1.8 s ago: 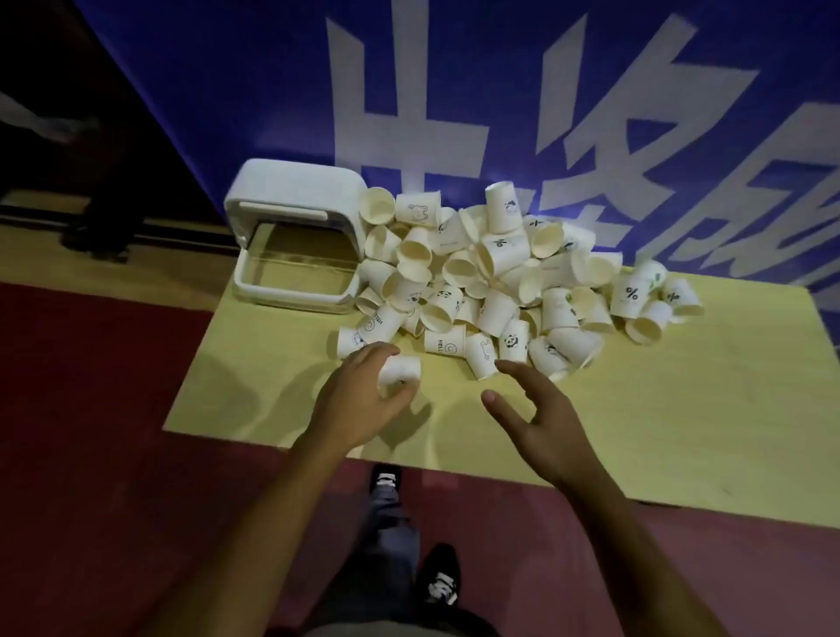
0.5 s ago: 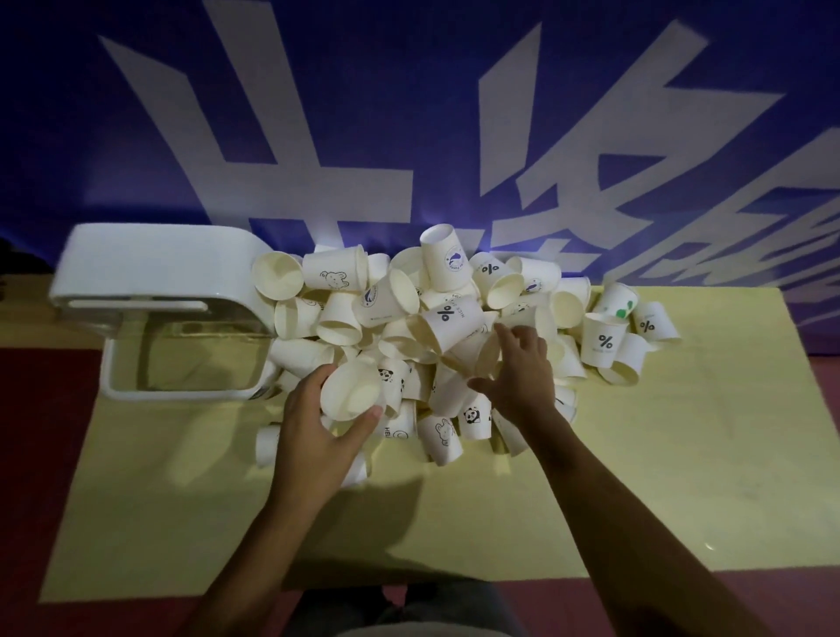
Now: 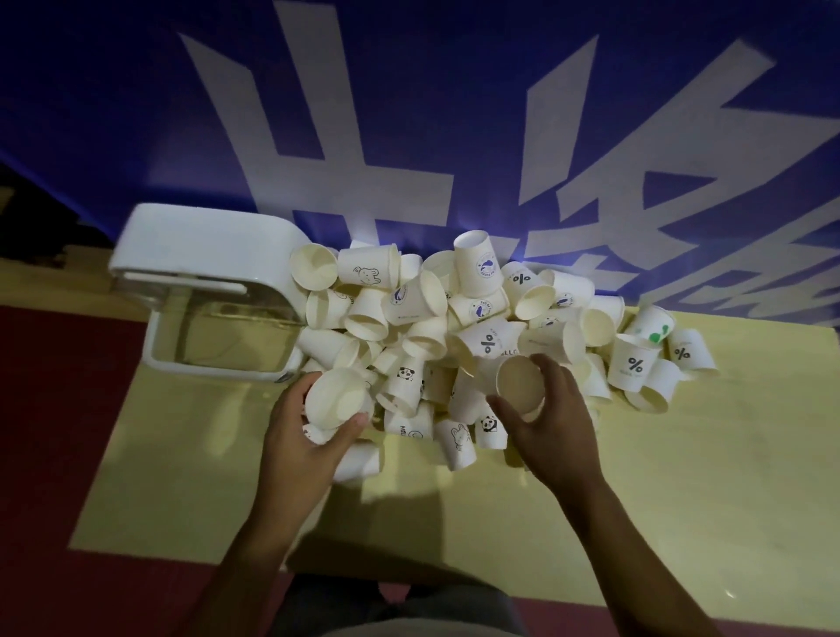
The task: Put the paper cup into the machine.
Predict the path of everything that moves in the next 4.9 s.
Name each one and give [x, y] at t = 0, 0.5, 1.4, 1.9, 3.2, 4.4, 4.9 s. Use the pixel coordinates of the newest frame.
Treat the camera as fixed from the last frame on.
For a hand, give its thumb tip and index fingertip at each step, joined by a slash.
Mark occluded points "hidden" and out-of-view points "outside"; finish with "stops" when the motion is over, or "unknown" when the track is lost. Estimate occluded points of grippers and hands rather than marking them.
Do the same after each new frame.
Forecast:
white paper cup: [336, 399] [118, 382] [149, 333] hidden hidden hidden hidden
white paper cup: [512, 382] [280, 387] [145, 320] [166, 336] [180, 341] stops
paper cup with blue logo: [478, 263] [478, 263] [478, 263] [478, 263] [478, 263] [444, 257] [339, 298]
white paper cup: [554, 339] [554, 339] [554, 339] [554, 339] [554, 339] [563, 337] [472, 314]
left hand: [366, 417]/[334, 378] [183, 400]/[144, 360] [186, 363]/[181, 318] [156, 337]/[175, 321] [392, 306]/[382, 261] [442, 268]/[432, 258] [341, 316]/[327, 267]
right hand: [491, 400]/[532, 359] [272, 411]/[318, 359] [131, 343]/[180, 304] [164, 353]/[188, 313] [406, 362]/[422, 338] [555, 330]/[584, 328] [446, 334]/[489, 291]

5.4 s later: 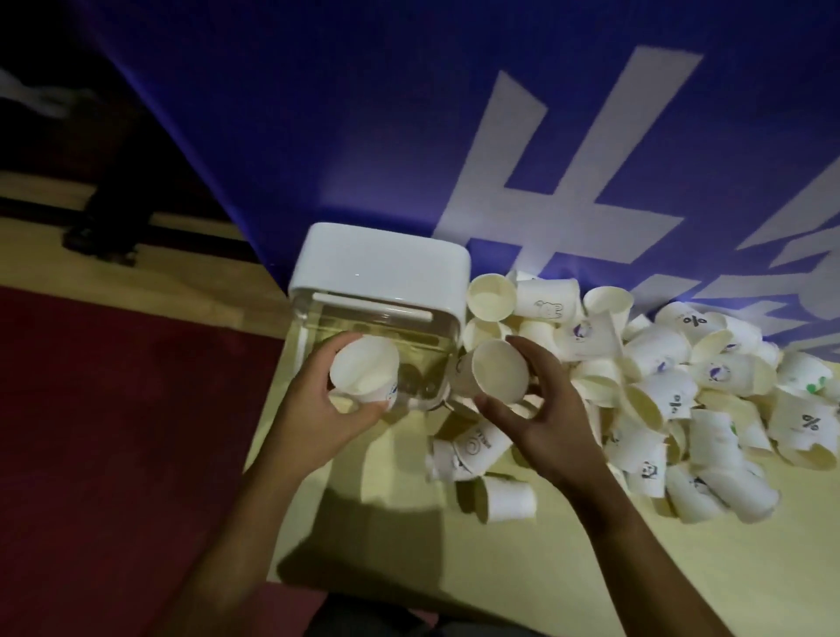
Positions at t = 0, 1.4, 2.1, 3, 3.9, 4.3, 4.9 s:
white paper cup: [491, 372] [319, 354] [323, 357] [335, 367] [335, 367] [335, 367] hidden
paper cup with hello smiley: [480, 445] [480, 445] [480, 445] [492, 435] [428, 510] [412, 493] [293, 370]
plain white paper cup: [505, 499] [505, 499] [505, 499] [505, 499] [494, 530] [498, 513] [386, 417]
left hand: [390, 404]/[365, 338] [291, 353]/[298, 329] [312, 362]/[313, 336] [509, 463]/[482, 421] [433, 521]/[416, 482] [409, 506]/[385, 455] [307, 407]/[278, 352]
right hand: [478, 396]/[509, 340] [302, 380]/[336, 334] [316, 382]/[343, 328] [549, 541]/[555, 513] [489, 553]/[500, 508] [482, 540]/[508, 490] [365, 426]/[397, 391]

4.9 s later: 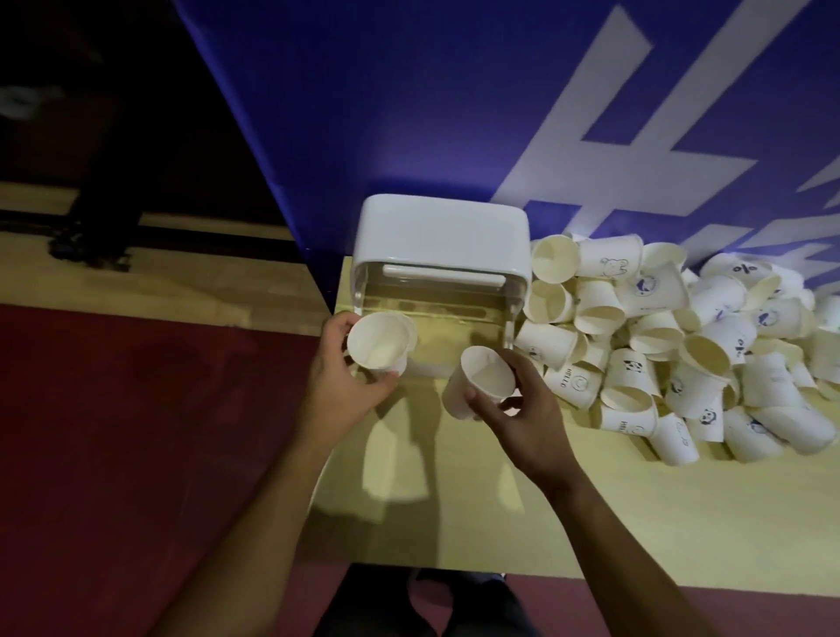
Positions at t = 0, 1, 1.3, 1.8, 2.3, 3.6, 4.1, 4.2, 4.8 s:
plain white paper cup: [479, 381] [421, 326] [401, 327] [394, 336] stops
paper cup with percent sign: [718, 345] [718, 345] [718, 345] [718, 345] [718, 345] [750, 335] [787, 351] [785, 353] [722, 355]
white paper cup: [797, 427] [797, 427] [797, 427] [797, 427] [797, 427] [797, 427] [826, 410] outside outside
left hand: [398, 378]/[365, 324] [404, 359]/[382, 311] [363, 328]/[363, 301] [375, 336]/[379, 312] [381, 333]/[375, 308] [783, 366]/[734, 326] [839, 373]/[773, 316] outside/[770, 319] [781, 373]/[726, 318]
right hand: [470, 388]/[491, 354] [402, 344]/[440, 299] [381, 345]/[414, 303] [392, 348]/[412, 307] [427, 350]/[440, 324] [803, 443]/outside [830, 440]/outside outside outside

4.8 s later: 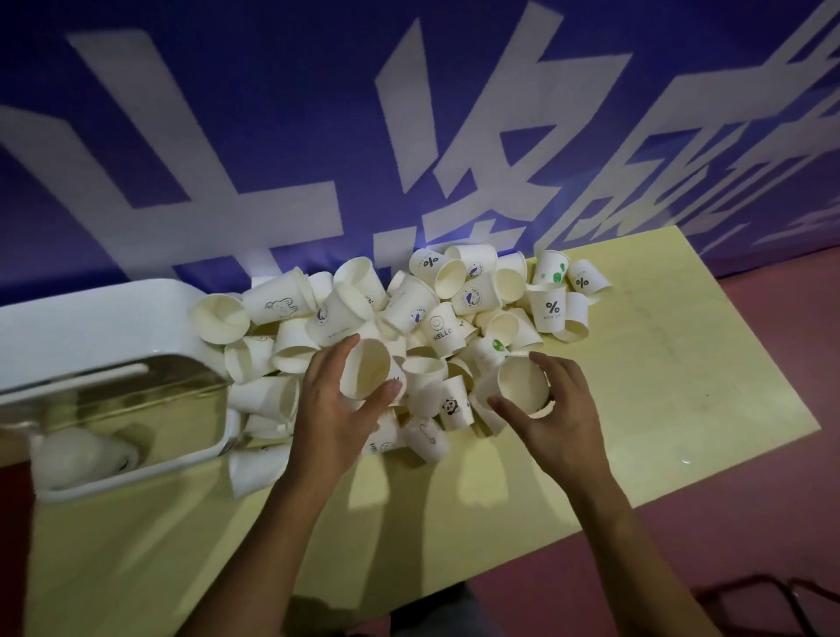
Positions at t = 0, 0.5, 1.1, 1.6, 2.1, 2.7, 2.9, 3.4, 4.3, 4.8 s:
paper cup with percent sign: [371, 372] [91, 466] outside [38, 456] [41, 461] hidden hidden hidden hidden hidden
white paper cup: [514, 385] [237, 431] [76, 455] [94, 452] [31, 457] [64, 450] [70, 452] [62, 456] stops
paper cup with blue logo: [339, 315] [339, 315] [339, 315] [339, 315] [339, 315] [339, 315] [339, 315] [339, 315] [347, 301] [439, 294]
left hand: [397, 381]/[359, 337] [139, 486]/[89, 431] [21, 495]/outside [76, 476]/[45, 433] [68, 479]/[56, 428] [33, 461]/[45, 423] [41, 468]/[43, 426] [41, 472]/[41, 439] [373, 314]/[352, 268] [472, 310]/[433, 260]
right hand: [492, 399]/[528, 356] [188, 475]/[232, 395] [8, 506]/[65, 420] [34, 497]/[80, 419] outside/[22, 423] [14, 476]/[55, 421] [29, 478]/[57, 421] [134, 451]/[150, 428] [502, 390]/[497, 379] [531, 302]/[560, 290]

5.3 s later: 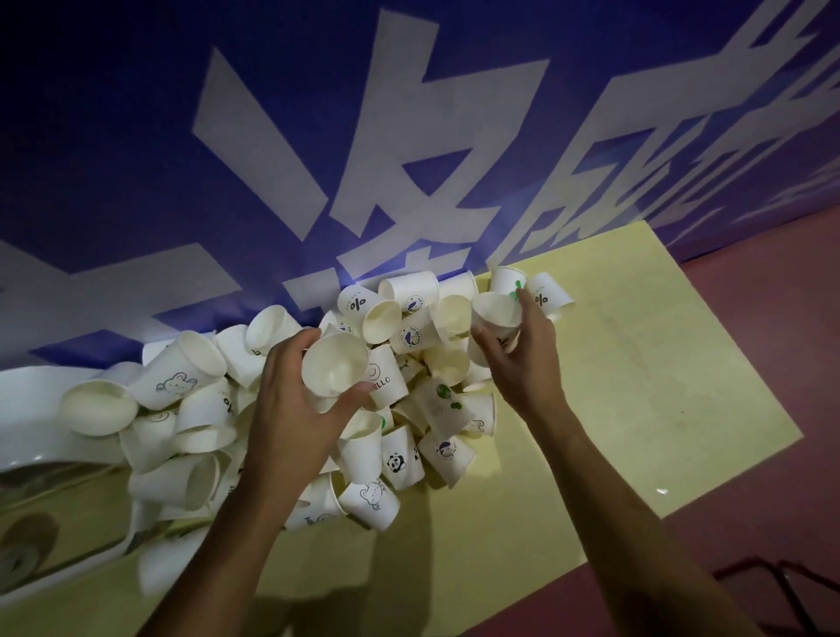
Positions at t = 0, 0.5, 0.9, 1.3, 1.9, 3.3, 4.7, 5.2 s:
paper cup with blue logo: [335, 365] [177, 472] outside outside outside hidden hidden hidden
paper cup with percent sign: [496, 319] [290, 436] outside outside outside outside stops
left hand: [369, 384]/[324, 334] [202, 517]/[140, 446] outside outside outside outside [366, 368]/[335, 318] [365, 376]/[328, 329]
right hand: [474, 325]/[513, 293] [247, 500]/[290, 413] outside outside outside outside [463, 430]/[458, 422] [418, 345]/[447, 301]

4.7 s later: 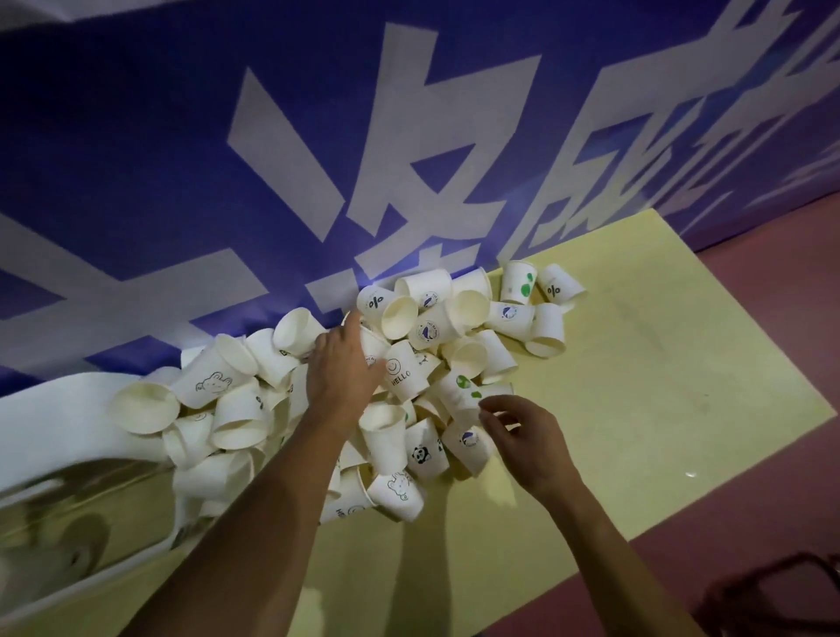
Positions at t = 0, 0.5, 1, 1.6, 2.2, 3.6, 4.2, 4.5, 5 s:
paper cup with blue logo: [366, 341] [365, 355] [325, 379] [101, 543] outside hidden hidden hidden hidden
paper cup with blue logo: [434, 326] [435, 325] [449, 324] [181, 496] outside outside outside stops
left hand: [387, 362]/[355, 316] [387, 365]/[350, 324] [322, 368]/[311, 344] [130, 585]/[78, 512] outside outside outside outside [192, 512]/[190, 478]
right hand: [483, 415]/[478, 408] [435, 339]/[461, 296] [434, 336]/[462, 305] [164, 550]/[184, 455] outside outside outside outside [283, 491]/[278, 482]

